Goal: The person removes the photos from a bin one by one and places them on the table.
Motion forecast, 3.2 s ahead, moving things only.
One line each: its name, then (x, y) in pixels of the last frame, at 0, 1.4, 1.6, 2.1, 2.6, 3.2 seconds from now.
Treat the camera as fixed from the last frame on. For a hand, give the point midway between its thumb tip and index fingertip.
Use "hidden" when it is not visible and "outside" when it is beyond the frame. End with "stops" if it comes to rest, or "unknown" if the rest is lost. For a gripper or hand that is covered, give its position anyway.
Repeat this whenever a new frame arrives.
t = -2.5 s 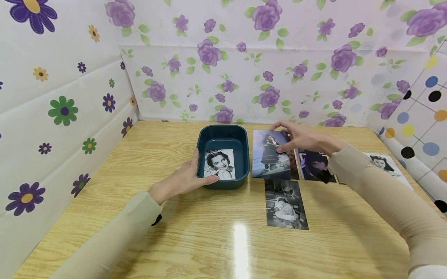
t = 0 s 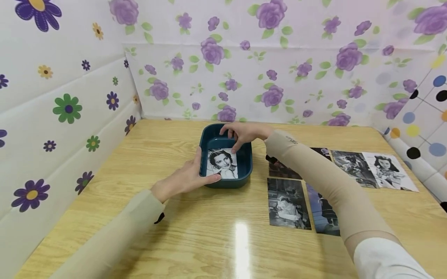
black-and-white close-up portrait photo of a woman: (222, 165) (221, 165) (221, 163) (221, 158) (231, 144) (289, 153)
right hand: (224, 142) (223, 155) (222, 153) (221, 145) (235, 131) (287, 138)

